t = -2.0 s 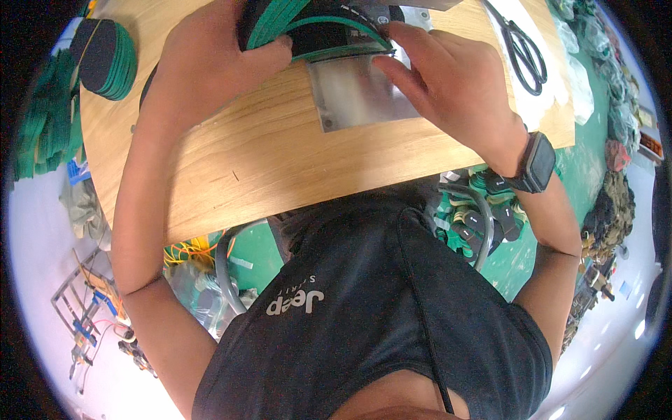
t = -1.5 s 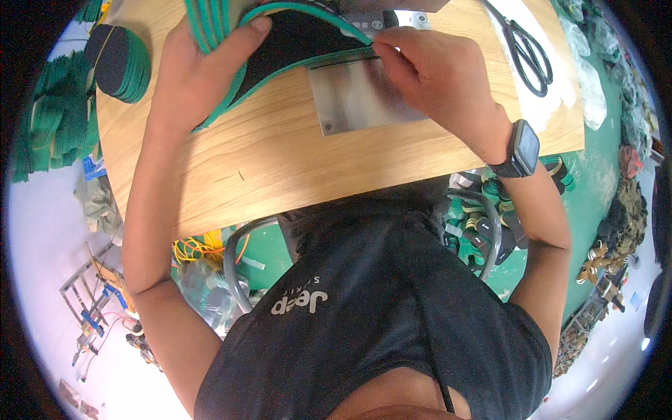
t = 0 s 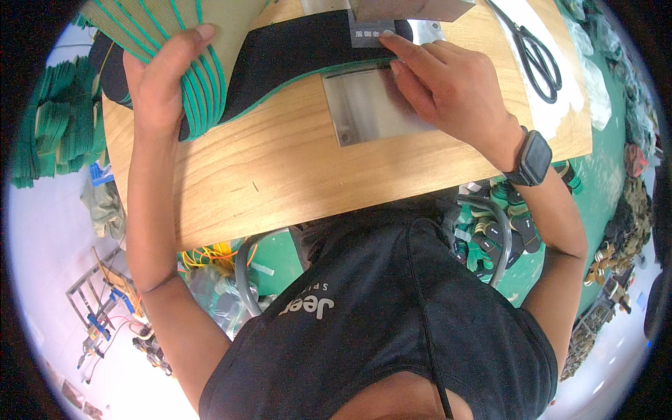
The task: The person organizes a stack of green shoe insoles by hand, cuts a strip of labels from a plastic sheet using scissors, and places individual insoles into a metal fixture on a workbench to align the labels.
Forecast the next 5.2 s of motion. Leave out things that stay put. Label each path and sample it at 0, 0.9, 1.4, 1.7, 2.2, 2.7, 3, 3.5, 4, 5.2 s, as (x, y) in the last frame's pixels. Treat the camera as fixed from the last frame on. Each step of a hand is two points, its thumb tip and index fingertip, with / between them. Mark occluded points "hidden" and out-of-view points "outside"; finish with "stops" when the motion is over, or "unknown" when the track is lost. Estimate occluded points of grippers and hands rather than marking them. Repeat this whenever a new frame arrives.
stack of green and black insoles: (242, 68) (241, 75) (270, 37) (280, 30) (261, 53) stops
black scissors: (531, 55) (531, 55) (531, 55) (531, 55) (531, 55) (531, 55) (532, 46) (606, 140) (533, 176) (517, 194)
clear plastic label strip: hidden hidden hidden hidden hidden (505, 201) (457, 214) (449, 158) (448, 155) (471, 189)
left hand: (189, 33)/(169, 11) (171, 47)/(178, 34) (250, 33)/(241, 4) (306, 35)/outside (277, 75)/(284, 36) (510, 103)/(520, 102) (470, 107)/(481, 127) (434, 83)/(449, 82) (460, 117)/(463, 120) (486, 157)/(485, 169)
right hand: (404, 66)/(389, 40) (542, 128)/(546, 96) outside outside outside (502, 264)/(509, 256) (541, 88)/(549, 70) (600, 156)/(588, 104) (525, 246)/(521, 142) (518, 256)/(499, 180)

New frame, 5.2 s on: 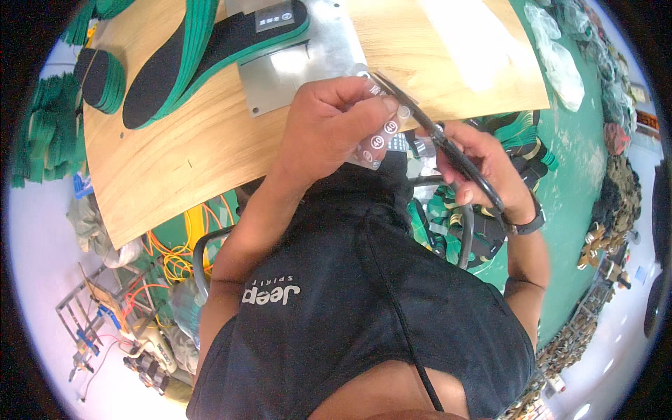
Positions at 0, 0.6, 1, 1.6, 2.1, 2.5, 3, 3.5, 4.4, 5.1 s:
stack of green and black insoles: (194, 55) (194, 55) (194, 55) (209, 45) (166, 72) (160, 76) (169, 66) (176, 62) (184, 63) (182, 64)
black scissors: (441, 139) (472, 28) (453, 12) stops
clear plastic label strip: (378, 136) (443, 171) (363, 128) (355, 109) (289, 103) (293, 97) (311, 79) (307, 79) (306, 82) (309, 87)
left hand: (386, 100)/(391, 114) (439, 158)/(436, 151) (323, 116)/(308, 81) (218, 68)/outside (150, 60)/(148, 42) (148, 64)/(142, 39) (161, 60)/(148, 30) (168, 60)/(149, 18) (171, 65)/(156, 36) (172, 65)/(154, 28)
right hand: (453, 203)/(425, 134) (479, 31)/(491, 19) (373, 133)/(376, 133) (362, 97)/(360, 110) (304, 93)/(314, 114) (299, 69)/(309, 94) (302, 33)/(310, 57) (298, 37)/(308, 62) (299, 42)/(307, 68) (299, 42)/(309, 68)

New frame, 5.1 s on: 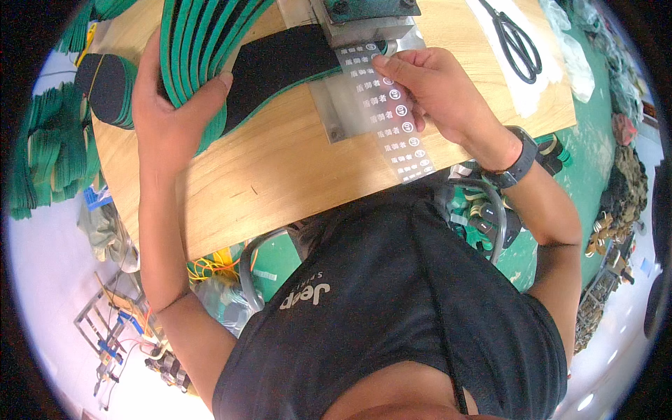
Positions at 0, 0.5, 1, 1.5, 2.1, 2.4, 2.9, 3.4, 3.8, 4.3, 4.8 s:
stack of green and black insoles: (231, 71) (276, 53) (261, 54) (203, 74) (214, 80) (216, 81) (227, 74) (261, 52) (257, 56) (204, 84) (205, 80)
clear plastic label strip: (388, 110) (389, 114) (380, 111) (382, 102) (379, 102) (379, 104) (386, 111) (383, 110) (416, 114) (380, 101) (380, 103)
left hand: (224, 74)/(192, 25) (276, 85)/(261, 1) (247, 78)/(235, 26) (186, 68)/(181, 56) (203, 69)/(194, 61) (208, 72)/(198, 61) (217, 76)/(204, 57) (268, 86)/(248, 19) (251, 77)/(231, 30) (188, 73)/(175, 60) (195, 73)/(179, 63)
right hand: (377, 59)/(387, 89) (386, 68)/(390, 94) (398, 105)/(403, 130) (378, 70)/(389, 97) (370, 58)/(380, 84) (369, 60)/(381, 87) (372, 64)/(379, 90) (382, 71)/(388, 96) (421, 68)/(419, 91) (371, 59)/(378, 85) (371, 63)/(377, 86)

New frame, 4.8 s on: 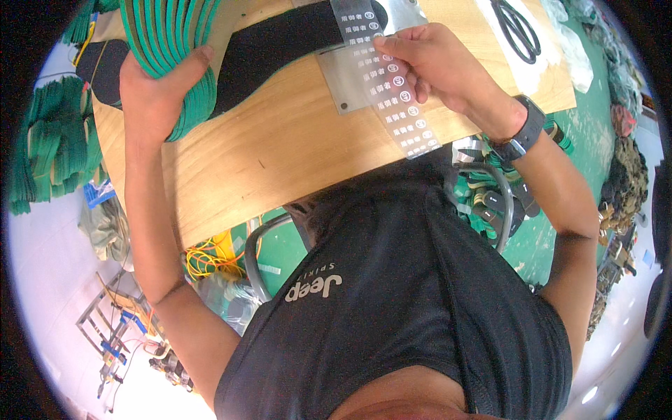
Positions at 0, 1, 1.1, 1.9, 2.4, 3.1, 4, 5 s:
stack of green and black insoles: (212, 61) (241, 57) (251, 56) (250, 182) outside (544, 8) stops
stack of green and black insoles: (101, 71) (101, 71) (101, 71) (101, 71) (120, 61) (204, 230) (325, 127) (295, 115)
clear plastic label strip: (386, 82) (444, 58) (459, 56) (453, 15) stops
yellow rubber band: (98, 61) (98, 61) (98, 61) (98, 61) (125, 104) (203, 193) hidden (447, 59)
left hand: (204, 50)/(187, 42) (223, 82)/(200, 30) (215, 79)/(198, 26) (104, 147)/(94, 109) (114, 46)/(112, 62) (198, 242)/(185, 117) (290, 178)/(292, 75) (241, 171)/(196, 113)
right hand: (378, 42)/(384, 64) outside outside (313, 209)/(287, 146) outside (321, 243)/(268, 250) (495, 214)/(573, 118) (393, 115)/(381, 32)

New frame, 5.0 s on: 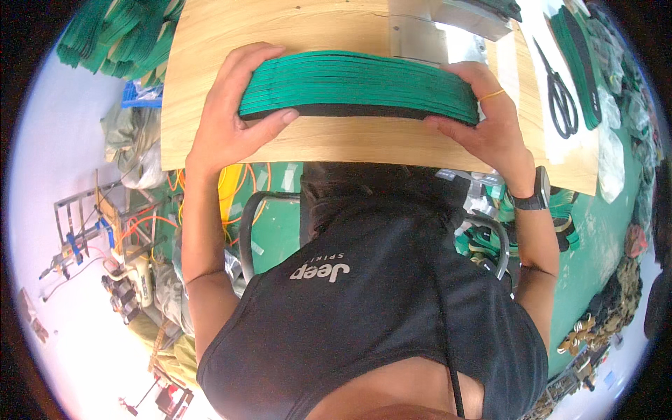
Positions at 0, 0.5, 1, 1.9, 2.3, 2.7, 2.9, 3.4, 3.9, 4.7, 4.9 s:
stack of green and black insoles: (357, 86) (352, 84) (389, 97) (386, 94) (382, 89) (388, 58) (380, 47) (379, 32) (386, 29) stops
clear plastic label strip: (508, 73) (508, 73) (508, 73) (508, 73) (508, 73) (508, 73) (508, 73) (508, 73) (508, 73) (411, 85) (412, 84)
yellow rubber band: (491, 94) (501, 92) (515, 107) (517, 114) (514, 110) (512, 75) (499, 58) (515, 61) (529, 63) hidden hidden
left hand: (289, 115)/(279, 50) (289, 90)/(270, 39) (290, 119)/(284, 33) (293, 132)/(274, 31) (293, 111)/(257, 18) (283, 79)/outside (288, 65)/outside (291, 49)/outside (338, 71)/(348, 69) outside (374, 14)/(377, 2)
right hand: (432, 128)/(447, 56) (451, 114)/(460, 75) (465, 142)/(478, 73) (466, 137)/(486, 72) (469, 127)/(484, 71) (468, 91)/(481, 45) (464, 79)/(474, 42) (462, 61)/(473, 31) (512, 69)/(517, 62) (423, 67)/(411, 88) (426, 58)/(413, 74)

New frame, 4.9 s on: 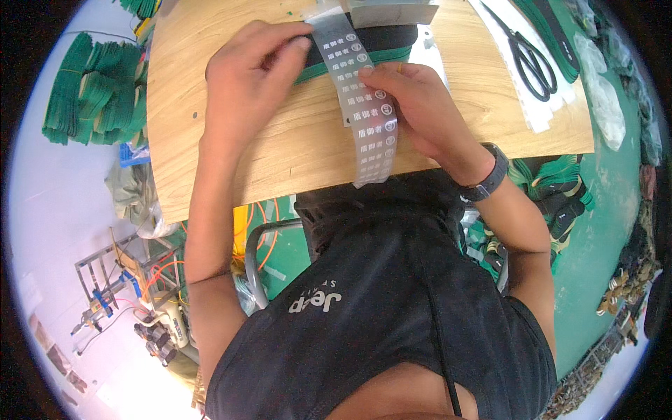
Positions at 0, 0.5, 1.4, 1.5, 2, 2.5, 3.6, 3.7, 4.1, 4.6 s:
stack of green and black insoles: (312, 55) (317, 42) (321, 44) (320, 44) (311, 46) (317, 47) (314, 55) (314, 54) (315, 41) (325, 42)
clear plastic label strip: (359, 97) (395, 96) (402, 97) (402, 98) (403, 104) (461, 116) (408, 105) stops
left hand: (300, 42)/(300, 28) (327, 54)/outside (333, 63)/(313, 18) (332, 63)/(313, 17) (332, 65)/(324, 13) (283, 39)/(283, 31) (263, 46)/(267, 42) (269, 47)/(272, 43) (323, 53)/(323, 10) (335, 64)/(322, 10)
right hand: (365, 66)/(359, 86) (396, 58)/(385, 68) (404, 54)/(389, 61) (404, 53)/(391, 61) (406, 53)/(394, 64) (477, 59)/(464, 63) (406, 53)/(398, 65) (408, 56)/(399, 69) (407, 53)/(399, 71) (416, 57)/(406, 69)

